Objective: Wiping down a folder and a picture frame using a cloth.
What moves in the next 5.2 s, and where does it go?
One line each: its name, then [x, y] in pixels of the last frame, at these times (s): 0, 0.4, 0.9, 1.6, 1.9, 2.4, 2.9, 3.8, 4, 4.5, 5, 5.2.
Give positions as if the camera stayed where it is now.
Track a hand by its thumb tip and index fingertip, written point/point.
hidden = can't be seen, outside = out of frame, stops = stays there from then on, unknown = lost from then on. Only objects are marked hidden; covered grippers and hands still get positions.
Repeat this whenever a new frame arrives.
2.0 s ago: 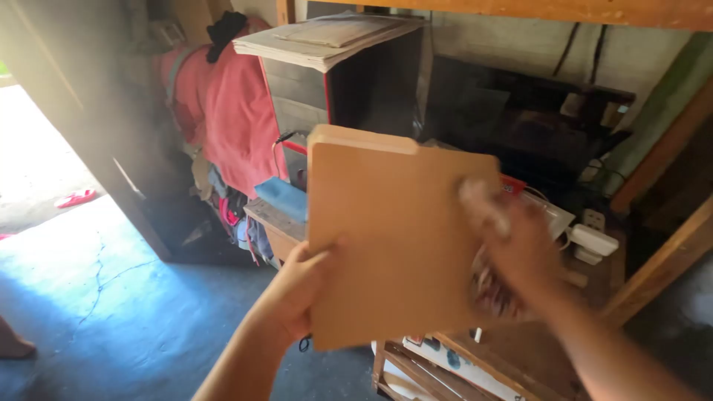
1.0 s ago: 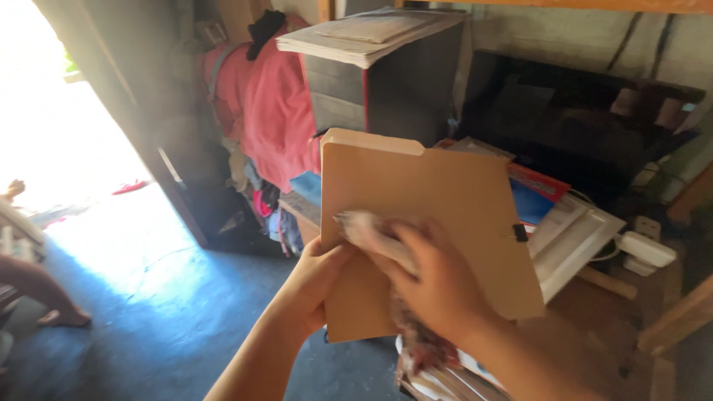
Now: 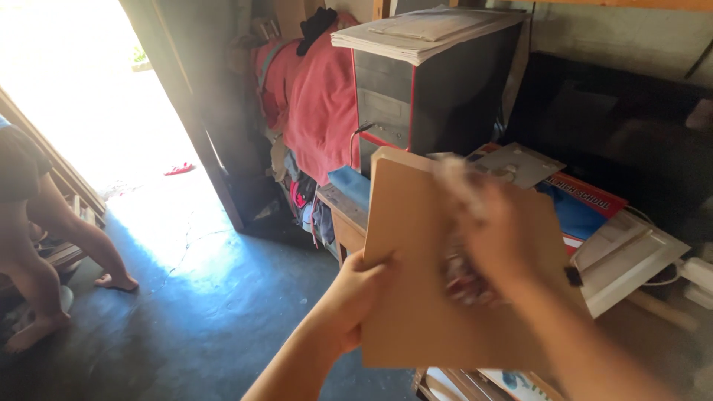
brown folder with binder clip: [468, 267] [403, 241] [413, 233] [433, 226] [483, 243] [494, 249] [518, 254] [572, 262] [611, 290] [564, 293] [494, 270] [540, 287]
white and red patterned cloth: [463, 234] [472, 265] [428, 280] [501, 282] [519, 236] [578, 260] [533, 296] [672, 285] [575, 289] [617, 306] [599, 306] [575, 253]
left hand: [399, 258]/[408, 256] [350, 247]/[363, 241] [350, 235]/[364, 232] [368, 224]/[381, 221] [403, 229]/[418, 227] [410, 233]/[422, 232] [433, 233]/[443, 233] [480, 235]/[491, 242] [506, 249]/[513, 254] [470, 260]/[482, 262] [415, 250]/[429, 253] [448, 258]/[460, 261]
right hand: [452, 199]/[466, 178] [458, 234]/[471, 213] [411, 248]/[421, 222] [484, 248]/[496, 222] [500, 195]/[519, 181] [554, 216]/[575, 191] [497, 252]/[513, 221] [647, 237]/[682, 222] [528, 246]/[552, 216] [603, 254]/[634, 234] [569, 258]/[596, 244] [558, 215]/[580, 192]

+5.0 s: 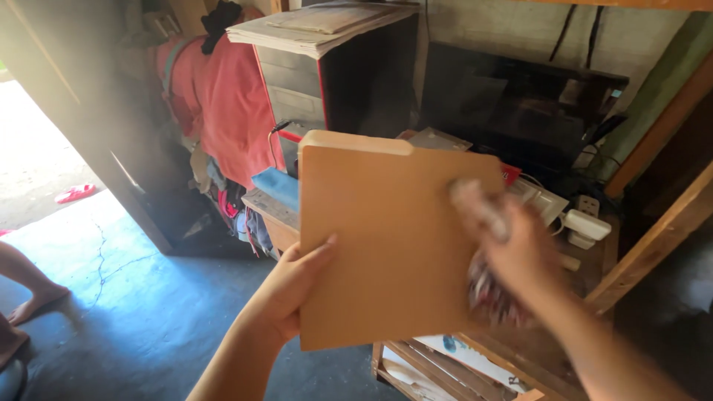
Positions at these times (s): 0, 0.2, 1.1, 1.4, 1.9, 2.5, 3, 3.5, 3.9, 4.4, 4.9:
brown folder with binder clip: [407, 243] [443, 250] [326, 208] [343, 237] [327, 215] [395, 202] [530, 148] [499, 210] [472, 199] [485, 213] [474, 228]
white and red patterned cloth: [488, 256] [460, 213] [374, 285] [391, 212] [451, 269] [490, 307] [562, 322] stops
left hand: [332, 237]/[349, 238] [362, 239]/[377, 240] [284, 217]/[300, 215] [309, 228]/[328, 232] [302, 213]/[322, 215] [337, 208]/[348, 213] [423, 220]/[435, 190] [434, 290]/[385, 237] [401, 237]/[396, 224] [421, 242]/[418, 232] [412, 239]/[408, 227]
right hand: [468, 220]/[488, 204] [452, 184]/[466, 161] [366, 264]/[364, 226] [384, 181]/[398, 163] [441, 233]/[459, 215] [477, 288]/[478, 248] [557, 215]/[535, 220] [519, 245]/[507, 242] [505, 254]/[493, 242] [509, 259]/[507, 245] [505, 254]/[504, 241]

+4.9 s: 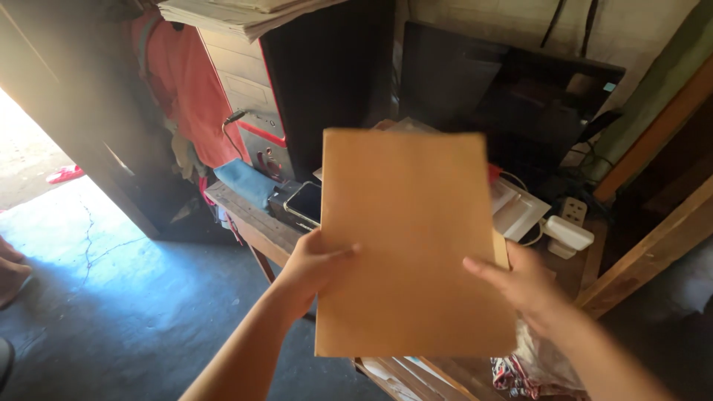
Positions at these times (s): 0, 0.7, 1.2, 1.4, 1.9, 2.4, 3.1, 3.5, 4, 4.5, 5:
brown folder with binder clip: [412, 243] [398, 136] [388, 202] [386, 203] [376, 191] [354, 181] [354, 181] [354, 181] [354, 181] [362, 168] [388, 188]
stack of white papers: [251, 13] [251, 13] [251, 13] [251, 13] [251, 13] [251, 13] [245, 30] [294, 78] [376, 157] [490, 198] [529, 215]
left hand: [357, 246]/[359, 230] [332, 174]/[333, 158] [326, 183]/[323, 155] [335, 190]/[326, 163] [386, 276]/[383, 214] [225, 15]/[257, 53] [269, 71]/[293, 70] [122, 103]/[226, 90] [315, 152]/[322, 151] [383, 208]/[381, 200] [406, 274]/[403, 223]
right hand: [466, 264]/[469, 247] [489, 185]/[496, 171] [494, 200]/[486, 191] [462, 211]/[460, 208] [441, 199]/[452, 191] [375, 110]/[371, 118] outside/[322, 33] [363, 65]/[355, 71] [430, 149]/[433, 147] [537, 211]/[519, 213] [573, 231]/[551, 239]

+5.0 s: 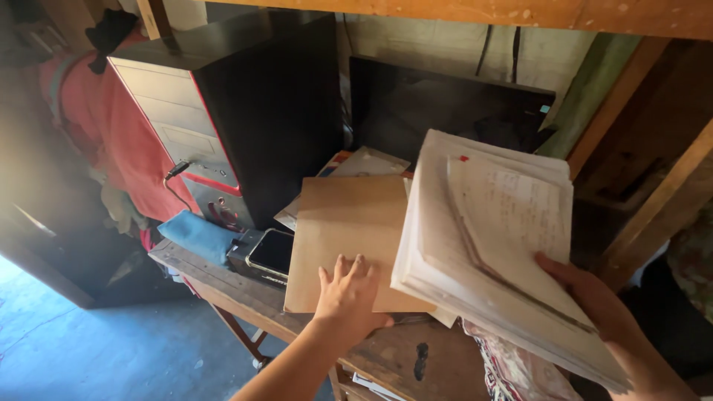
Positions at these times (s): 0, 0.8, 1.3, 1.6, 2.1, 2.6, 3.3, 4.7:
brown folder with binder clip: [356, 239] [339, 226] [270, 219] [254, 202] [351, 237] [350, 230] [360, 237] [391, 290]
stack of white papers: [499, 245] [497, 238] [395, 249] [367, 240] [378, 301] [371, 302] [381, 330] [419, 192]
left hand: [387, 323]/[375, 267] [307, 242]/[308, 240] [236, 245]/[229, 245] [234, 242]/[227, 244] [298, 263]/[276, 261] [306, 242]/[301, 252] [312, 265]/[307, 242] [345, 306]/[345, 281]
right hand: [541, 255]/[521, 262] [540, 252]/[520, 259] [435, 235]/[420, 233] [400, 229]/[401, 215] [413, 209]/[398, 222] [401, 216]/[400, 211] [413, 241]/[409, 251] [429, 320]/[426, 296]

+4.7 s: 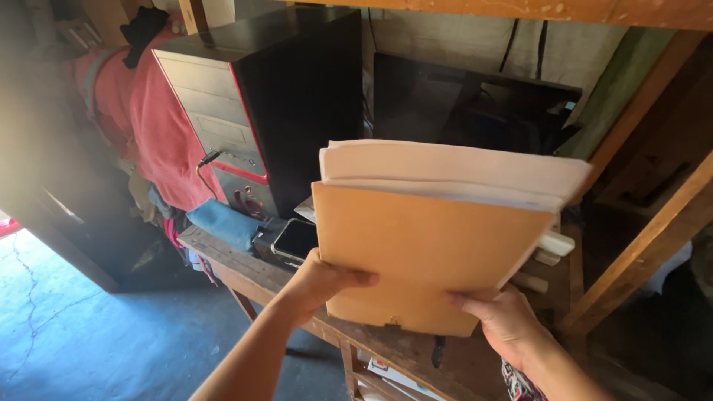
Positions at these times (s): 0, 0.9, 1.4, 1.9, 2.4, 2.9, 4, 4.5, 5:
brown folder with binder clip: [421, 261] [410, 250] [410, 262] [413, 259] [391, 232] [404, 197] [415, 282] [409, 287] [408, 276]
stack of white papers: [446, 176] [427, 160] [428, 175] [433, 171] [374, 119] [281, 115] [398, 235] [394, 244] [394, 233]
left hand: [374, 279]/[373, 257] [369, 284]/[370, 264] [340, 306]/[354, 270] [347, 291]/[356, 236] [343, 245]/[343, 230] [307, 223]/[312, 203] [312, 289]/[313, 262] [312, 291]/[313, 265] [313, 278]/[315, 255]
right hand: [452, 297]/[448, 277] [441, 301]/[438, 279] [445, 303]/[440, 285] [448, 301]/[443, 283] [470, 291]/[462, 270] [508, 248]/[488, 224] [491, 294]/[482, 278] [487, 294]/[481, 275] [478, 297]/[475, 277]

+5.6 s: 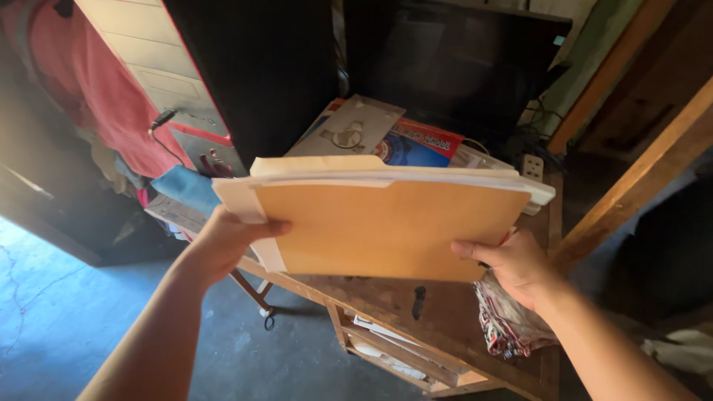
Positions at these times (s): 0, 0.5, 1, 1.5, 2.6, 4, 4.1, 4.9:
brown folder with binder clip: [385, 225] [387, 234] [389, 236] [388, 233] [394, 229] [358, 137] [358, 134] [398, 196]
stack of white papers: [373, 180] [377, 190] [379, 192] [377, 187] [377, 182] [183, 66] [185, 66] [416, 85]
left hand: [287, 227]/[287, 200] [293, 231]/[296, 207] [294, 234]/[296, 209] [287, 234]/[289, 207] [289, 229]/[292, 203] [284, 206]/[308, 179] [289, 188]/[297, 169] [332, 210]/[339, 196]
right hand: [459, 249]/[458, 231] [463, 254]/[462, 234] [461, 258]/[460, 235] [457, 256]/[456, 238] [456, 260]/[459, 230] [449, 224]/[441, 206] [442, 225]/[433, 209] [448, 242]/[443, 220]

